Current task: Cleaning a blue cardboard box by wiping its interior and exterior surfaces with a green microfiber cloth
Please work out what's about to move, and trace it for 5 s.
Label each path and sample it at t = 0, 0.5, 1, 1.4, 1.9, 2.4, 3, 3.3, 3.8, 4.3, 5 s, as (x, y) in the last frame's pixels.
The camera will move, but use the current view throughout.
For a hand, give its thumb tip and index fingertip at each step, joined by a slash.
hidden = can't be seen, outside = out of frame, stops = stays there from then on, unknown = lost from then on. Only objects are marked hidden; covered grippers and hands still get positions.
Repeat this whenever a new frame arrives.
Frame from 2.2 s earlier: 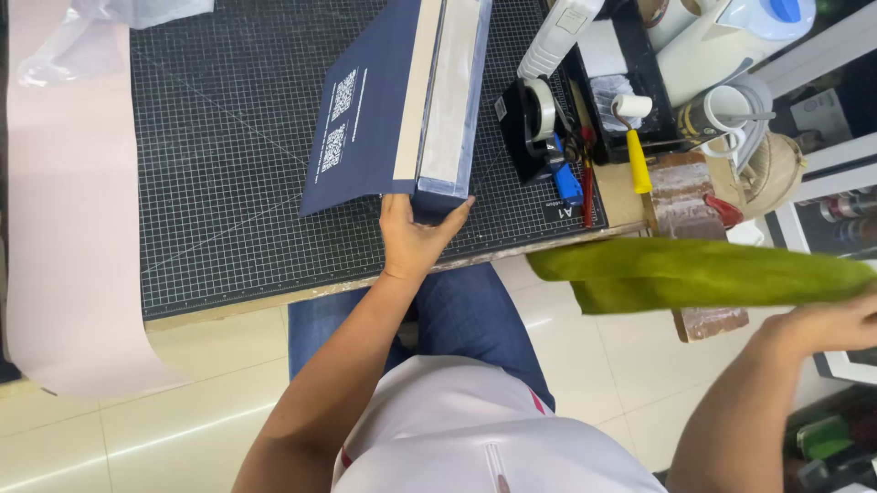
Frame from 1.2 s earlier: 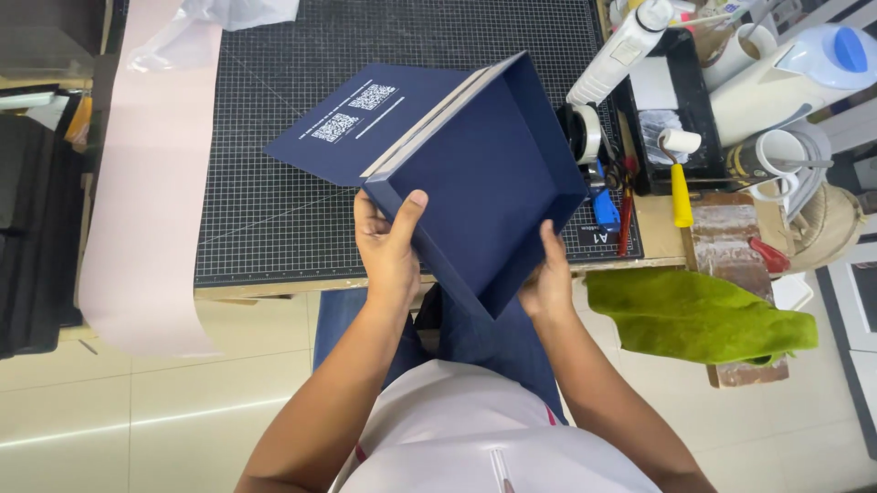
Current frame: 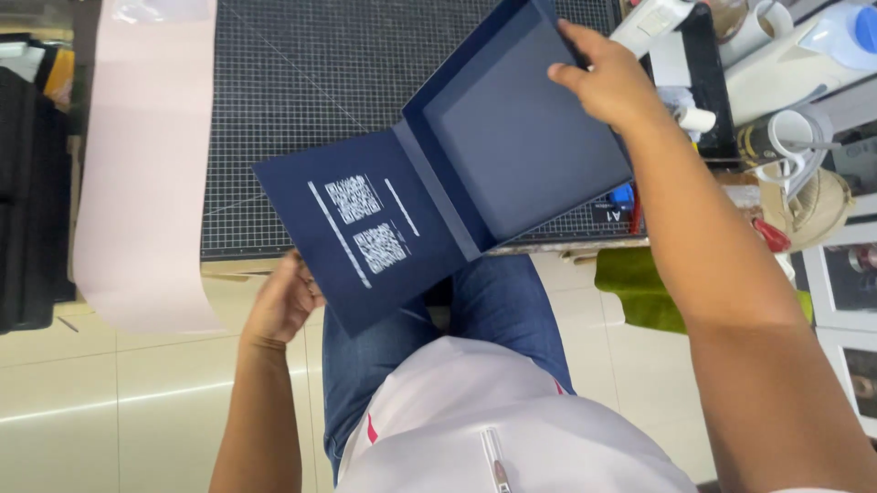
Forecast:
navy blue cardboard box: (459, 164) (431, 158) (431, 161) (426, 162) (435, 156) (445, 132) stops
green microfiber cloth: (651, 290) (651, 290) (651, 290) (651, 290) (651, 290) (651, 290) (651, 290) (720, 278) (554, 271) (448, 212) (447, 225)
left hand: (292, 259)/(320, 251) (433, 296)/(437, 289) (468, 289)/(505, 306) (461, 244)/(470, 228) (423, 196)/(423, 180) (419, 188)/(413, 191) (417, 180)/(421, 185) (415, 183)/(423, 188) (409, 182)/(419, 184) (421, 177)/(409, 161) (432, 192)/(439, 178)
right hand: (555, 68)/(562, 20) (479, 62)/(413, 10) (474, 85)/(409, 44) (467, 92)/(408, 45) (465, 85)/(413, 41) (523, 212)/(522, 192) (647, 304)/(692, 333) (640, 302)/(656, 303) (534, 247)/(523, 251) (455, 190)/(459, 173) (438, 189)/(433, 185)

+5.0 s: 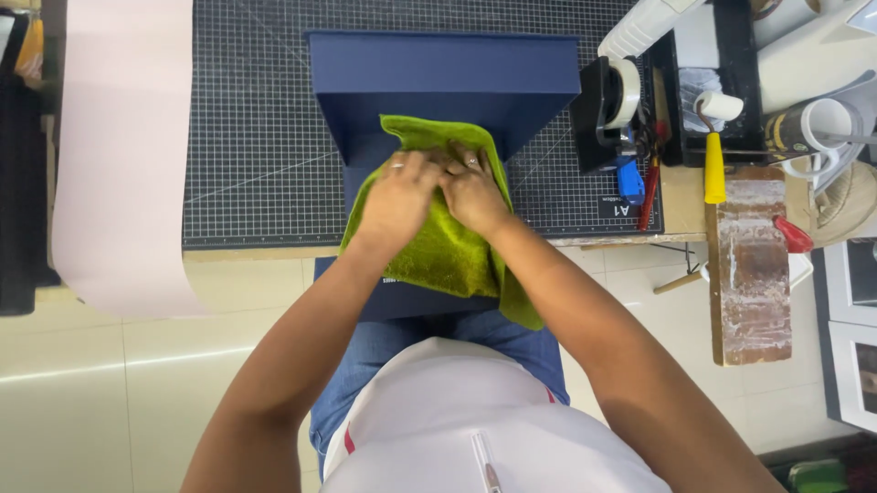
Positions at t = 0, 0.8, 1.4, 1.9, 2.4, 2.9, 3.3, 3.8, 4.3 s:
left hand: (428, 184)/(436, 169) (397, 174)/(398, 154) (400, 174)/(396, 161) (409, 157)/(409, 151) (399, 159)/(387, 149) (405, 191)/(370, 147) (426, 174)/(400, 155) (400, 174)/(382, 167) (388, 163)/(369, 151)
right hand: (435, 181)/(431, 175) (503, 203)/(503, 198) (474, 174)/(468, 160) (467, 182)/(465, 162) (465, 178)/(452, 158) (471, 184)/(432, 159) (472, 192)/(430, 162) (461, 160)/(461, 151) (455, 164)/(461, 142)

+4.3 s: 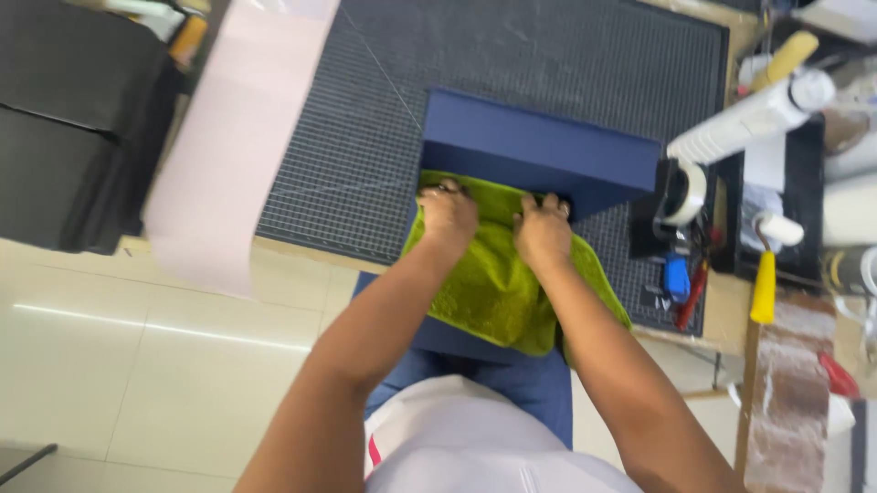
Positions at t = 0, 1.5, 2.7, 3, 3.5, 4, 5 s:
left hand: (456, 202)/(442, 187) (466, 194)/(466, 190) (472, 201)/(472, 186) (471, 193)/(470, 185) (470, 191)/(471, 184) (467, 187)/(462, 185) (464, 190)/(456, 191)

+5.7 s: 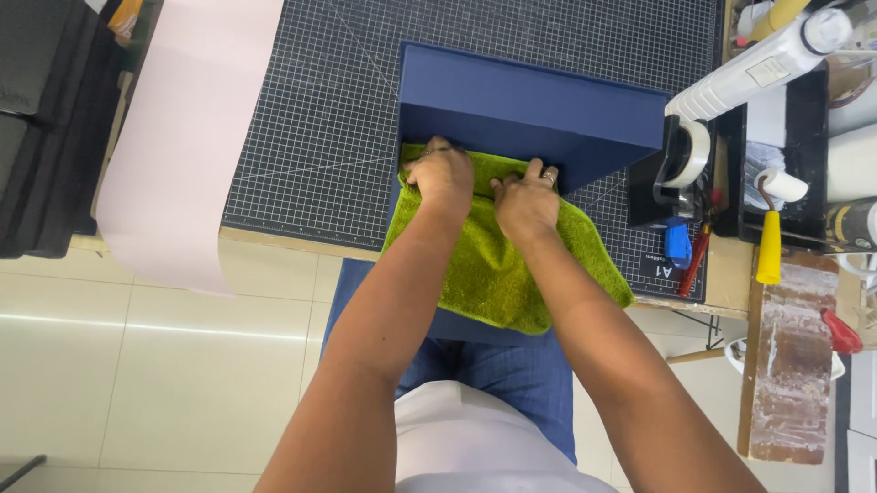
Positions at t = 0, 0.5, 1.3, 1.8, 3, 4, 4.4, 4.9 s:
left hand: (445, 165)/(439, 165) (448, 161)/(440, 163) (462, 190)/(446, 170) (465, 181)/(448, 186) (496, 177)/(451, 142) (491, 178)/(439, 135) (490, 178)/(438, 135) (487, 180)/(434, 140)
right hand: (493, 183)/(513, 189) (492, 182)/(513, 187) (491, 180)/(513, 167) (491, 181)/(506, 182) (569, 231)/(564, 236) outside outside outside

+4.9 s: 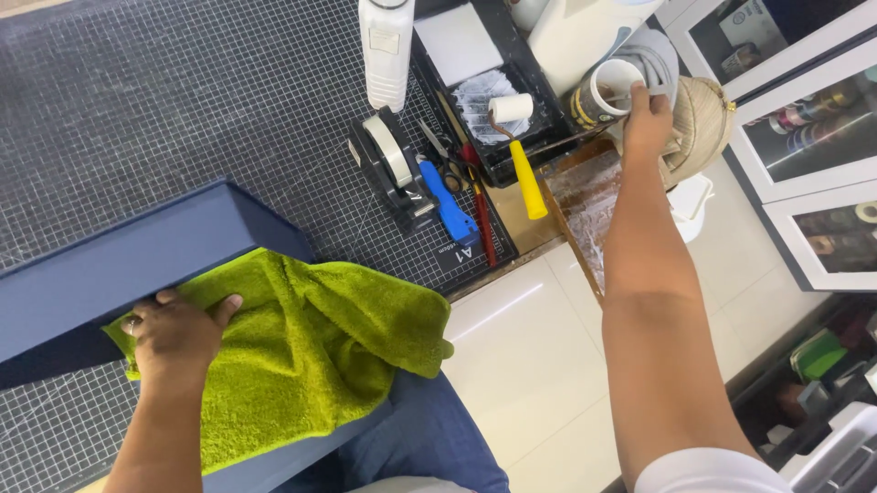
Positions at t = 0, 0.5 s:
black and white printed mug: (607, 93) (654, 84)
metal spoon: (641, 93) (704, 80)
right hand: (640, 82)/(635, 103) (704, 70)/(707, 99)

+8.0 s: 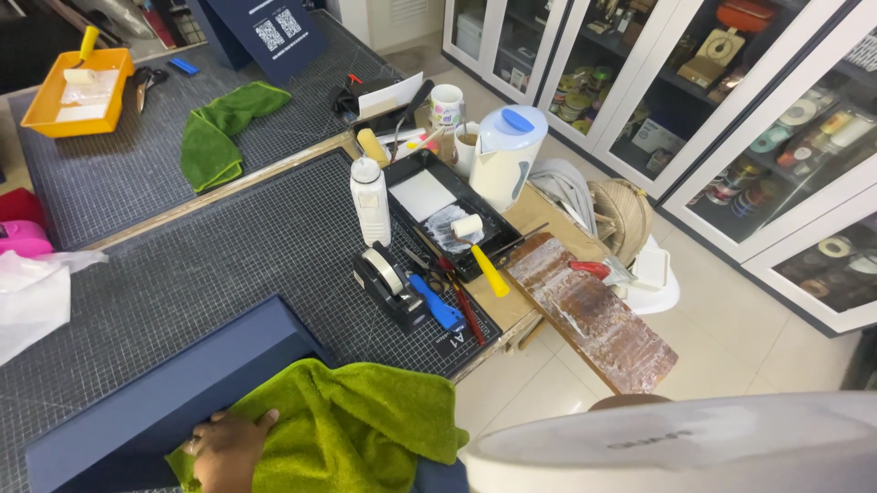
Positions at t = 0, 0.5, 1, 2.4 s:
black and white printed mug: hidden hidden (612, 433) (548, 201)

